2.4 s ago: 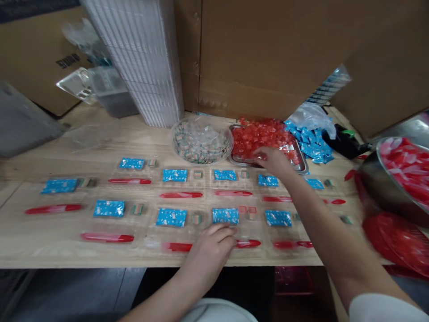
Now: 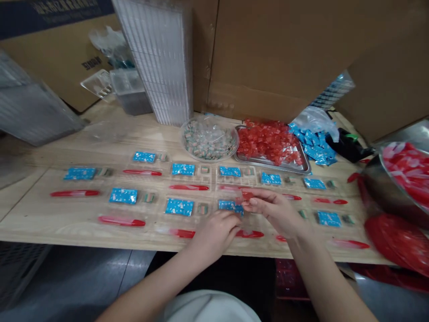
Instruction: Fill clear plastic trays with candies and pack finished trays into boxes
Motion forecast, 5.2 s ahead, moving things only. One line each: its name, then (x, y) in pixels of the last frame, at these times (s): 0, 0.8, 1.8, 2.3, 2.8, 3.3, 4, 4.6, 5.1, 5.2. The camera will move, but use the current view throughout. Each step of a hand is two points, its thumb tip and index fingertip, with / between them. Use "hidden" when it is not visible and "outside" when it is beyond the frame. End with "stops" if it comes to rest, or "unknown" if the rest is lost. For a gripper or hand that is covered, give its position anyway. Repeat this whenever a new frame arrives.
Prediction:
clear plastic compartment insert: (240, 209) (240, 209) (240, 209) (240, 209) (240, 209) (240, 209) (240, 209) (240, 209) (253, 205) (267, 205)
red wrapped candy: (247, 199) (230, 201) hidden hidden hidden hidden hidden hidden hidden hidden
red wrapped candy: hidden hidden (237, 201) (238, 195) (219, 197) (225, 198) (219, 196) (222, 197) (237, 196) hidden
left hand: (239, 229)/(244, 229) (237, 232)/(246, 229) (238, 204)/(230, 199) (226, 236)/(233, 229) (225, 232)/(231, 224) (223, 198)/(224, 203) (224, 232)/(229, 226) (225, 229)/(228, 225) (235, 208)/(241, 210) (256, 194)/(257, 194)
right hand: (251, 201)/(246, 193) (243, 189)/(235, 183) (241, 209)/(238, 197) (239, 199)/(235, 195) (220, 196)/(218, 198) (230, 202)/(222, 195) (220, 196)/(218, 197) (225, 195)/(225, 195) (295, 218)/(286, 201) (313, 211)/(303, 199)

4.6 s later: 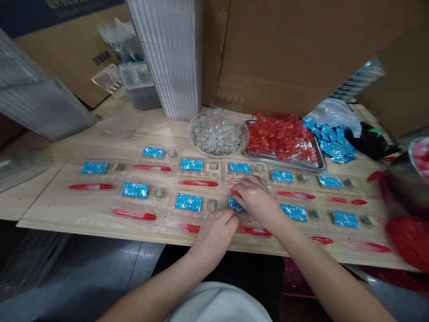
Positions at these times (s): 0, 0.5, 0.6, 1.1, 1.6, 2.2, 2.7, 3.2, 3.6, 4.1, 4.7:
clear plastic compartment insert: (245, 206) (269, 203) (285, 204) (339, 194) (341, 196) (343, 192) stops
clear plastic compartment insert: hidden hidden hidden hidden hidden (220, 130) (265, 169) (252, 211) stops
red wrapped candy: (232, 194) (251, 194) hidden hidden hidden hidden hidden hidden hidden hidden hidden
red wrapped candy: hidden hidden hidden hidden hidden hidden hidden (282, 189) (275, 215) stops
red wrapped candy: hidden hidden hidden hidden hidden hidden hidden hidden hidden (277, 153) (263, 206)
left hand: (235, 226)/(239, 223) (249, 206)/(256, 208) (272, 192)/(272, 192) (334, 204)/(343, 193) (354, 230)/(358, 211) (245, 172)/(250, 165) (241, 184)/(257, 179) (248, 247)/(257, 231) (245, 240)/(257, 232) (246, 238)/(258, 230) (264, 213)/(268, 200)
right hand: (235, 193)/(235, 192) (312, 218)/(303, 201) (333, 212)/(322, 199) (387, 194)/(375, 198) (358, 175)/(352, 171) (250, 124)/(249, 132) (292, 156)/(290, 155) (285, 188)/(277, 186) (278, 218)/(270, 217) (283, 153)/(279, 152) (271, 207)/(269, 185)

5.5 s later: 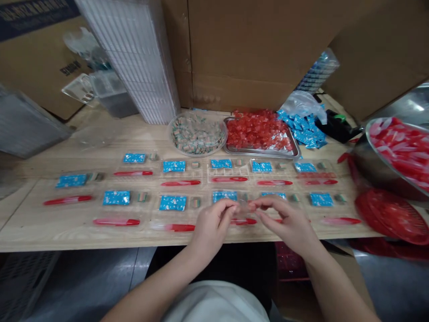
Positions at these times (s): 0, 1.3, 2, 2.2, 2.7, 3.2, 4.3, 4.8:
red wrapped candy: hidden (257, 143) (233, 200) (234, 203) stops
left hand: (236, 212)/(239, 211) (225, 232)/(233, 225) (225, 231)/(233, 224) (224, 230)/(234, 224) (224, 230)/(234, 224) (224, 230)/(235, 223) (227, 228)/(235, 222) (227, 226)/(234, 221)
right hand: (257, 209)/(252, 204) (256, 146)/(257, 139) (234, 206)/(230, 203) (247, 175)/(243, 172) (239, 207)/(233, 202) (292, 193)/(287, 192) (266, 139)/(267, 132) (281, 140)/(281, 138)

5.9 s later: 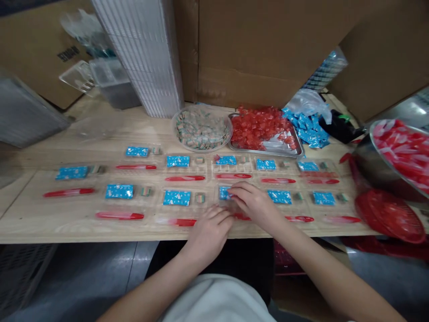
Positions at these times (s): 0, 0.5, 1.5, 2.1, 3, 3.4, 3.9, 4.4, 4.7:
clear plastic compartment insert: (236, 199) (236, 199) (236, 199) (236, 199) (273, 196) (282, 173) stops
clear plastic compartment insert: hidden hidden hidden hidden hidden hidden hidden (204, 126) (236, 169)
red wrapped candy: (217, 158) (217, 158) (217, 197) hidden hidden hidden hidden hidden hidden
left hand: (230, 226)/(237, 222) (230, 226)/(238, 220) (232, 226)/(237, 219) (232, 226)/(240, 218) (280, 170)/(273, 171) (282, 173)/(286, 162) (277, 210)/(282, 201) (211, 187)/(215, 176) (204, 181)/(216, 170)
right hand: (235, 196)/(225, 192) (226, 177)/(223, 175) (224, 196)/(219, 203) (221, 196)/(217, 186) (324, 198)/(314, 191) (305, 170)/(301, 167) (264, 145)/(259, 144) (219, 117)/(220, 118) (258, 162)/(250, 160)

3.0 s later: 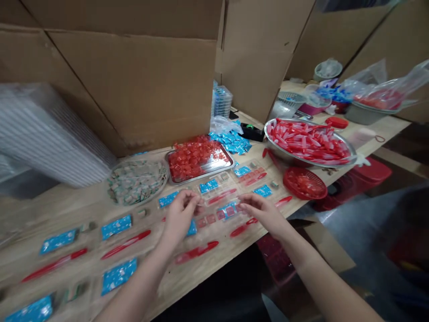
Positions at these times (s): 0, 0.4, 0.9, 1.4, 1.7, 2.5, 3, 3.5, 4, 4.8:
clear plastic compartment insert: (216, 216) (221, 188) (217, 190) stops
clear plastic compartment insert: hidden hidden hidden (135, 178) (160, 214) hidden hidden hidden hidden hidden
red wrapped candy: hidden hidden hidden hidden hidden (180, 212) (175, 225) (182, 229) (183, 233) (178, 231)
left hand: (199, 196)/(197, 198) (212, 193)/(212, 182) (208, 235)/(212, 222) (139, 246)/(142, 232) (123, 247)/(133, 229) (180, 219)/(177, 210) (172, 231)/(173, 218) (176, 236)/(180, 225) (176, 241)/(179, 226) (172, 236)/(175, 227)
right hand: (241, 203)/(238, 198) (234, 178)/(232, 177) (189, 175)/(187, 175) (144, 166)/(147, 166) (176, 199)/(171, 200) (184, 209)/(184, 212) (178, 228)/(175, 228) (187, 234)/(181, 238) (187, 237)/(184, 242) (185, 237)/(187, 247)

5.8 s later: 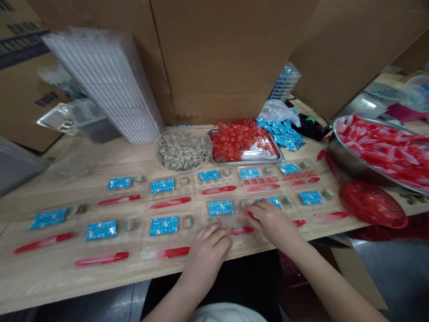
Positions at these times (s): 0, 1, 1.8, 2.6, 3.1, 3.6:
red wrapped candy: hidden (244, 215) (233, 235) (220, 238) (203, 231) (212, 254)
left hand: (229, 247)/(234, 243) (240, 216)/(239, 217) (227, 232)/(218, 229) (216, 234)/(211, 235) (194, 225)/(198, 232) (208, 243)/(206, 258)
right hand: (247, 216)/(245, 216) (243, 209)/(244, 216) (242, 232)/(245, 237) (232, 241)/(241, 246) (220, 238)/(209, 220) (219, 256)/(225, 270)

